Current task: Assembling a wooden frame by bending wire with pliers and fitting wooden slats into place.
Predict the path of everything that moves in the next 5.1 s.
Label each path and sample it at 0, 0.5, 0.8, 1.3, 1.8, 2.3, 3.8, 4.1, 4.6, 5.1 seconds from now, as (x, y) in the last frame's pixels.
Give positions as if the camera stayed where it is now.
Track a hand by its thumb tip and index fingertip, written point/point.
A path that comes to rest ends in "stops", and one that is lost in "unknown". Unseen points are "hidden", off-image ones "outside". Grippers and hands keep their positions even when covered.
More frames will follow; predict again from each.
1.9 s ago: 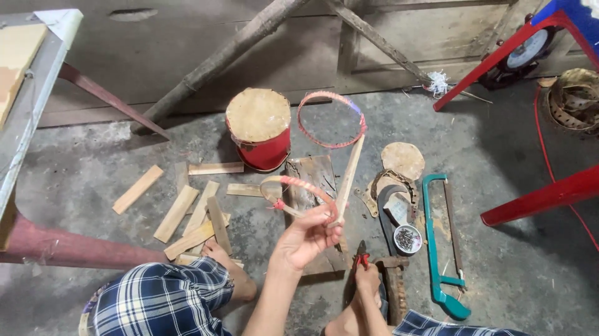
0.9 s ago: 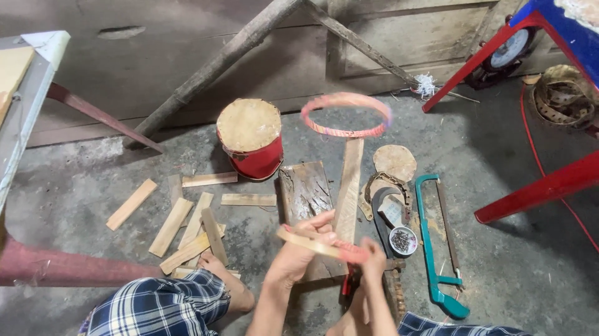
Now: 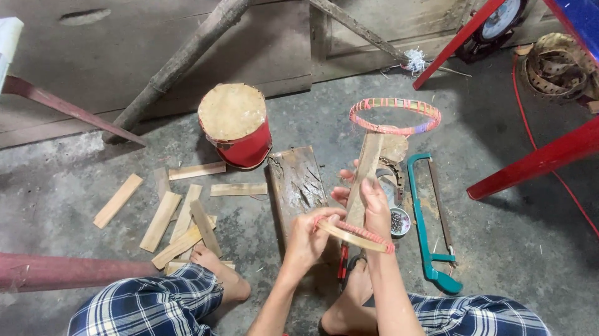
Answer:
wooden frame with two wrapped hoops: (365, 179) (361, 178) (342, 179) (302, 194) stops
red-handled pliers: (343, 259) (343, 259) (343, 259) (346, 253) (347, 249) (358, 213) (334, 251) (326, 243) (323, 238) (329, 243)
left hand: (338, 213)/(348, 210) (342, 224)/(343, 209) (333, 224)/(335, 223) (305, 230)/(303, 232) (303, 243)/(297, 224) (293, 244)/(290, 220) (292, 240)/(296, 235) stops
right hand: (365, 179)/(357, 161) (362, 178)/(352, 162) (345, 179)/(333, 168) (356, 234)/(355, 237) (346, 248)/(352, 249) (368, 208)/(373, 196) (335, 275)/(345, 258) (322, 261)/(333, 253) (306, 245)/(326, 239) (320, 257)/(338, 249)

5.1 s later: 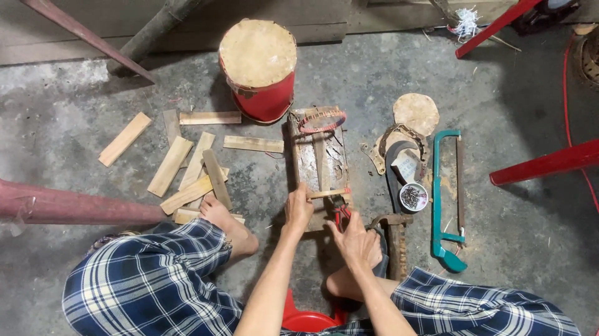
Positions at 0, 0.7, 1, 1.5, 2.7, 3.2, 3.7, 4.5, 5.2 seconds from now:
wooden frame with two wrapped hoops: (322, 161) (323, 159) (321, 159) (324, 161) (320, 148) (327, 143) (351, 141) (399, 183) (364, 218)
red-handled pliers: (341, 212) (337, 208) (336, 201) (333, 212) (368, 223) (365, 218) (362, 216) (374, 242) (374, 242)
left hand: (305, 200)/(308, 198) (307, 198)/(309, 196) (308, 201)/(310, 198) (306, 201)/(308, 198) (325, 185)/(324, 178) (324, 184)/(326, 173) (335, 180)/(336, 163) (363, 203)/(371, 190) (338, 160)/(345, 136)
right hand: (329, 224)/(348, 218) (322, 220)/(341, 215) (325, 216)/(346, 214) (323, 224)/(342, 219) (354, 220)/(370, 227) (354, 217)/(362, 229) (364, 220)/(364, 225) (392, 193)/(387, 185) (361, 214)/(357, 220)

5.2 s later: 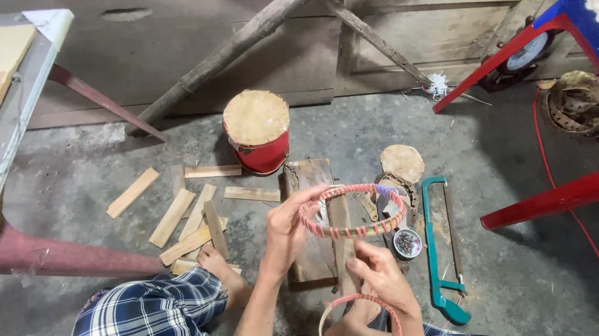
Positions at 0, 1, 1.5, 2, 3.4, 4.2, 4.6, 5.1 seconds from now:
wooden frame with two wrapped hoops: (346, 259) (365, 214) (350, 214) (344, 218) (324, 216) stops
left hand: (319, 206)/(323, 186) (365, 272)/(373, 241) (369, 258)/(375, 252) (355, 243)/(363, 246) (295, 252)/(298, 237) (298, 242)/(298, 240) (302, 243)/(301, 242) (300, 250)/(305, 240)
right hand: (347, 257)/(344, 262) (356, 238)/(351, 232) (348, 243)/(344, 235) (348, 234)/(344, 241) (327, 232)/(329, 236) (337, 229)/(338, 230) stops

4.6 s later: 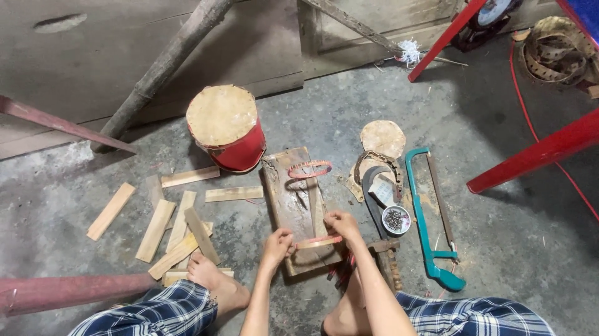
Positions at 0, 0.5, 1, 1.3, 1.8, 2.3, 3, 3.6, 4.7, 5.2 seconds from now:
dark wooden slat: (201, 235) (201, 235) (201, 235) (201, 235) (201, 235) (201, 235) (201, 235) (196, 230) (283, 218) (303, 218)
left hand: (293, 237)/(293, 235) (292, 245)/(295, 233) (308, 264)/(309, 248) (311, 264)/(309, 249) (283, 231)/(274, 216) (293, 248)/(284, 224) (279, 234)/(274, 224) (222, 245)/(198, 245) (286, 232)/(277, 215) (302, 235)/(296, 215)
right hand: (326, 217)/(326, 218) (324, 216)/(323, 218) (327, 216)/(325, 218) (339, 215)/(336, 214) (427, 192)/(425, 190) (410, 218)/(404, 217) (324, 210)/(327, 211) (318, 215)/(329, 220) (320, 214)/(324, 215) (324, 217)/(328, 218)

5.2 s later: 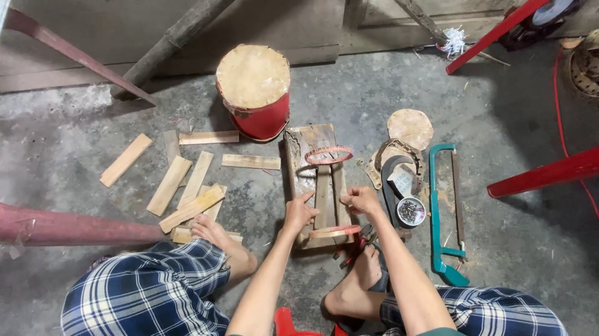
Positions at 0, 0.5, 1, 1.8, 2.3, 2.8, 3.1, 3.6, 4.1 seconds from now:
left hand: (318, 213)/(314, 193) (310, 216)/(309, 195) (310, 214)/(314, 200) (311, 215)/(315, 200) (309, 216)/(314, 201) (310, 216)/(314, 201) (309, 230)/(313, 207) (320, 229)/(320, 225) (321, 227)/(320, 225)
right hand: (342, 199)/(346, 200) (336, 199)/(340, 202) (334, 199)/(339, 200) (334, 198)/(339, 200) (334, 194)/(338, 197) (334, 195)/(339, 197) (331, 198)/(339, 200) stops

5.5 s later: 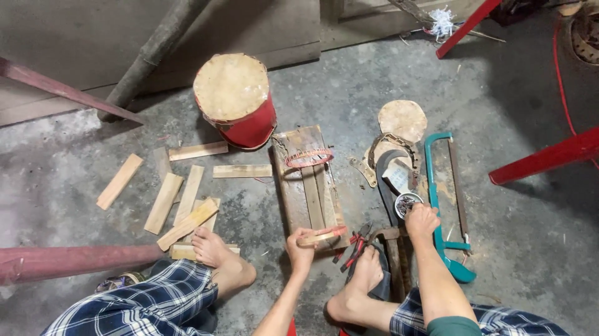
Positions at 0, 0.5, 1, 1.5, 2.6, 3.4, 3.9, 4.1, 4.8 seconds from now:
right hand: (408, 210)/(415, 211) (412, 211)/(414, 210) (408, 212)/(416, 210) (416, 215)/(419, 211) (413, 212)/(410, 209) (377, 162)/(385, 164) (371, 166)/(369, 153) (383, 159)/(364, 151) (374, 170)/(364, 148)

